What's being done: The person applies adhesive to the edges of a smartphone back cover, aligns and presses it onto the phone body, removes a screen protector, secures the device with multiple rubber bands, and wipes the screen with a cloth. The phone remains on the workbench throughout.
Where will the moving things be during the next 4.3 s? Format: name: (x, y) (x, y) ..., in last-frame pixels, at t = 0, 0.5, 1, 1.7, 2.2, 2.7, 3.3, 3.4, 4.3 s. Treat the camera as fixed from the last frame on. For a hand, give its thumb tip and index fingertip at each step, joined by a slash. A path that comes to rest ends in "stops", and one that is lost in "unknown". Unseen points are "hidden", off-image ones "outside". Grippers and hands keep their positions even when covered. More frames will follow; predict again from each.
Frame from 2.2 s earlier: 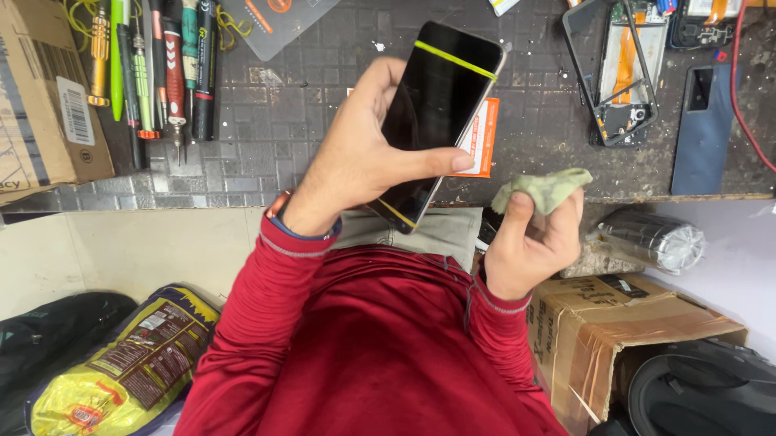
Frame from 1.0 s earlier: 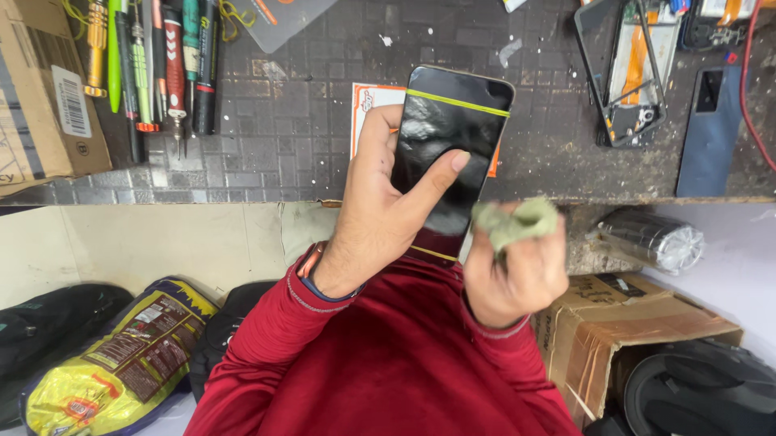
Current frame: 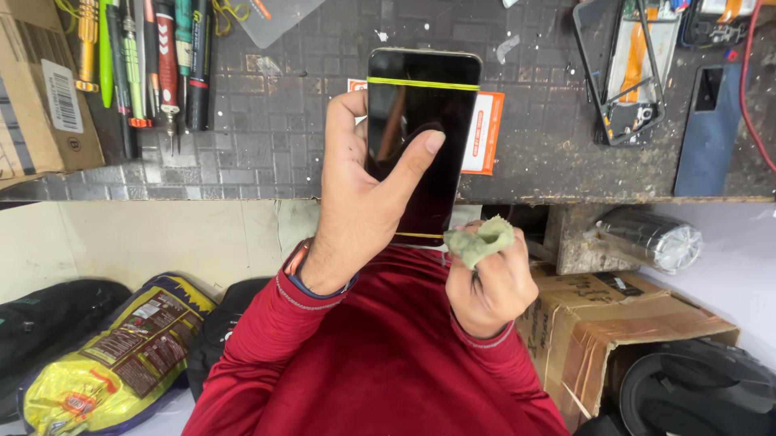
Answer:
black smartphone with rubber bands: (418, 145) (417, 149) (410, 152) (418, 155) (419, 158) (395, 145) (388, 145) (389, 148) (385, 157)
pale green cloth: (480, 241) (487, 241) (514, 244) (488, 235) (485, 237) (567, 274) (475, 273) (461, 288) (462, 294)
left hand: (429, 136)/(395, 104) (428, 142)/(424, 116) (414, 135)/(416, 94) (428, 160)/(415, 115) (429, 165)/(415, 115) (391, 136)/(410, 79) (282, 150)/(400, 93) (278, 151)/(409, 103) (275, 160)/(406, 106)
right hand: (465, 234)/(463, 229) (468, 231)/(471, 229) (479, 233)/(488, 234) (466, 230)/(470, 227) (462, 227)/(468, 227) (529, 253)/(552, 243) (444, 255)/(453, 255) (440, 259)/(447, 265) (436, 272)/(451, 271)

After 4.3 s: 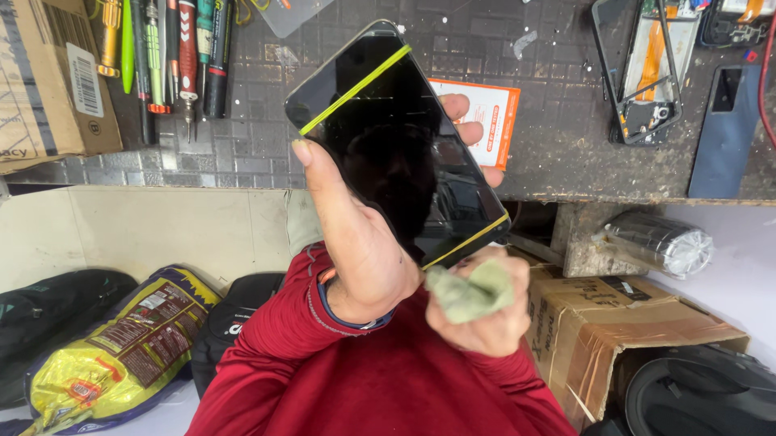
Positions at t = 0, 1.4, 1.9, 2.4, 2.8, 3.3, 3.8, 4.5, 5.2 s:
black smartphone with rubber bands: (400, 148) (410, 170) (430, 165) (436, 176) (432, 173) (469, 204) (433, 180) (456, 221) (458, 240)
pale green cloth: (470, 291) (493, 324) (489, 286) (496, 283) (494, 309) (538, 211) (493, 313) (592, 279) (598, 218)
left hand: (291, 148)/(422, 98) (334, 150)/(421, 92) (379, 171)/(440, 103) (404, 174)/(442, 116) (397, 160)/(438, 110) (441, 200)/(461, 137) (398, 180)/(439, 126) (380, 163)/(511, 158) (390, 186)/(489, 191)
right hand: (444, 268)/(459, 267) (440, 285)/(483, 289) (444, 264)/(465, 268) (463, 250)/(476, 266) (466, 288)/(475, 294) (497, 186)/(508, 189) (469, 292)/(473, 300) (548, 262)/(565, 255) (535, 191)/(559, 192)

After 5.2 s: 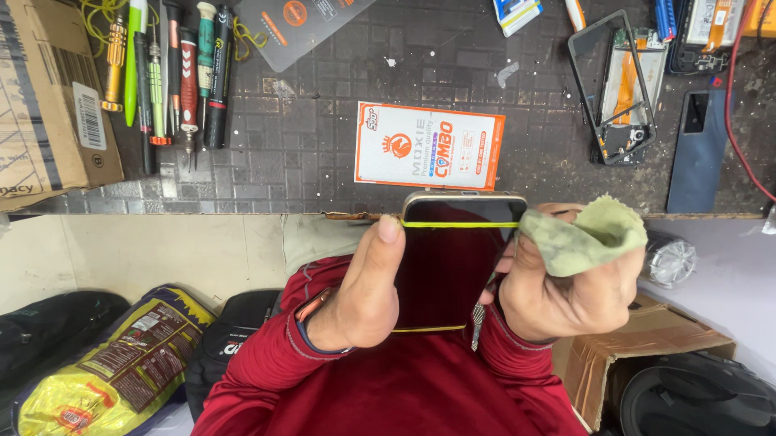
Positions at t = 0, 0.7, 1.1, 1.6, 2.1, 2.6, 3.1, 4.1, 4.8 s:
black smartphone with rubber bands: (451, 260) (458, 243) (446, 244) (439, 256) (442, 262) (445, 267) (449, 279) (443, 271) (443, 273)
pale green cloth: (582, 237) (554, 196) (569, 186) (564, 215) (560, 230) (565, 234) (575, 264) (547, 260) (543, 266)
left hand: (384, 211)/(479, 212) (413, 245)/(478, 224) (400, 219)/(475, 215) (379, 201)/(481, 211) (379, 208)/(484, 219) (380, 218)/(480, 227) (382, 218)/(480, 219) (381, 228)/(460, 212) (380, 214)/(471, 215)
right hand: (522, 213)/(545, 213) (519, 203)/(527, 211) (537, 192)/(542, 194) (515, 204)/(533, 202) (519, 218)/(529, 215) (527, 220)/(532, 217) (537, 240)/(546, 234) (521, 237)/(518, 233) (518, 219)/(534, 229)

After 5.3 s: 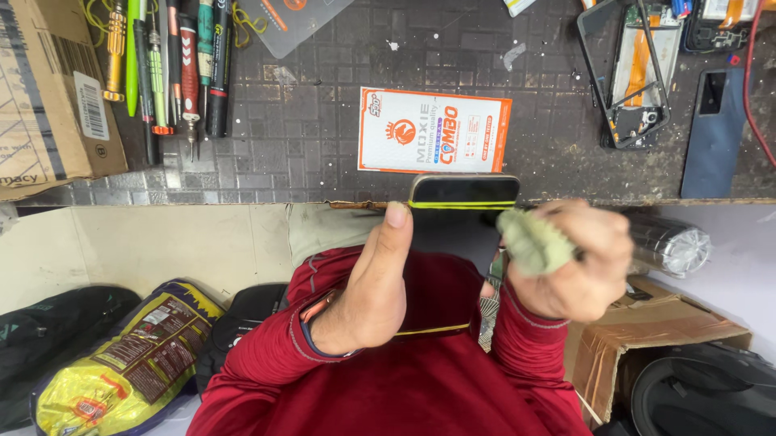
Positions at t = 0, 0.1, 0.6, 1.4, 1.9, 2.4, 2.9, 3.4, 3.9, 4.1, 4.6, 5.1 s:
black smartphone with rubber bands: (451, 254) (448, 252) (456, 237) (449, 232) (442, 226) (422, 188) (397, 237) (416, 245) (435, 232) (436, 183) (281, 213) (321, 200)
pale green cloth: (533, 240) (594, 205) (506, 241) (480, 231) (653, 201) (475, 263) (548, 171) (522, 45) outside stops
left hand: (390, 201)/(485, 202) (386, 198)/(481, 197) (415, 215)/(472, 187) (394, 233)/(487, 200) (346, 162)/(482, 179) (347, 140)/(452, 144) (341, 197)/(418, 174) (375, 198)/(441, 187) (387, 185)/(447, 190) (326, 219)/(390, 134) (212, 241)/(295, 138) (257, 206)/(340, 150)
right hand: (528, 212)/(541, 216) (568, 196)/(575, 196) (473, 223)/(488, 223) (457, 219)/(467, 214) (629, 219)/(673, 190) (457, 260)/(473, 264) (541, 170)/(568, 158) (503, 91)/(522, 37) (483, 181)/(472, 166) (509, 174)/(500, 147) (416, 127)/(403, 126) (264, 35)/(272, 27)

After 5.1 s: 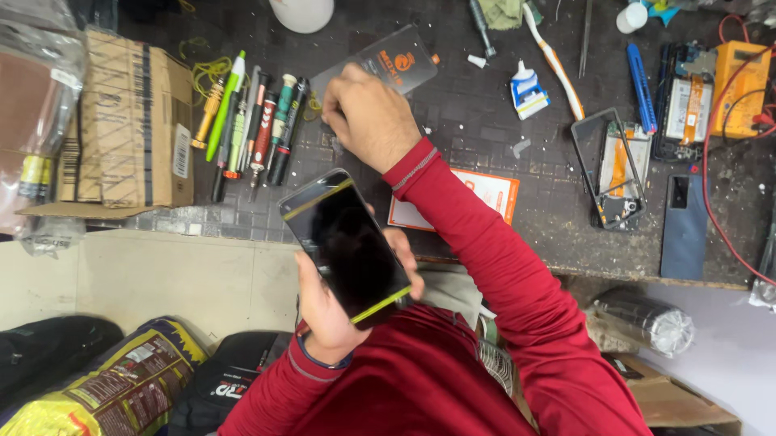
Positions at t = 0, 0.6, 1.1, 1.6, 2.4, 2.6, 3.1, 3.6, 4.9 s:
black smartphone with rubber bands: (347, 248) (336, 245) (323, 243) (361, 253) (389, 262) (401, 262) (431, 275) (461, 265) (500, 308)
yellow rubber band: hidden hidden hidden hidden (445, 241) (471, 234) (541, 216) (422, 283) (461, 313)
left hand: (290, 247)/(368, 207) (292, 255)/(361, 220) (283, 258)/(346, 219) (309, 238)/(408, 250) (350, 226)/(435, 244) (360, 226)/(445, 257) (374, 246)/(434, 279) (409, 242)/(471, 249) (456, 351)/(478, 278)
right hand: (317, 109)/(325, 104) (294, 87)/(297, 75) (287, 100)/(288, 79) (409, 228)/(412, 235) (451, 247)/(462, 245) (461, 246)/(465, 254) (609, 276)/(597, 211) (436, 336)/(426, 302) (458, 363)/(462, 349)

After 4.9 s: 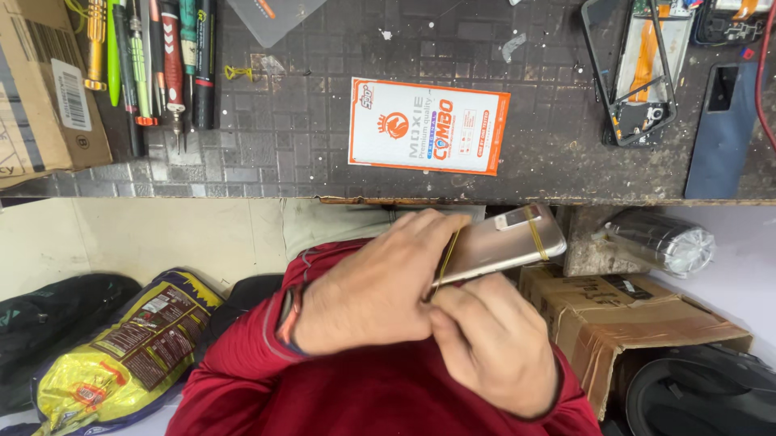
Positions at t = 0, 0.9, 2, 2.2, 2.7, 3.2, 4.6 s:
black smartphone with rubber bands: (491, 248) (512, 342) (458, 213) (431, 203) (451, 207) (448, 202) (394, 275)
yellow rubber band: (446, 257) (530, 272) (443, 245) (424, 237) (438, 248) (434, 239) (392, 301)
left hand: (443, 296)/(465, 216) (442, 349)/(508, 294) (459, 301)/(457, 200) (368, 235)/(439, 168) (376, 217)/(444, 186) (377, 228)/(434, 175) (328, 282)/(422, 257)
right hand: (445, 308)/(447, 295) (628, 232)/(577, 265) (451, 404)/(492, 304) (419, 325)/(510, 233) (409, 322)/(500, 249) (415, 317)/(493, 238) (222, 67)/(215, 49)

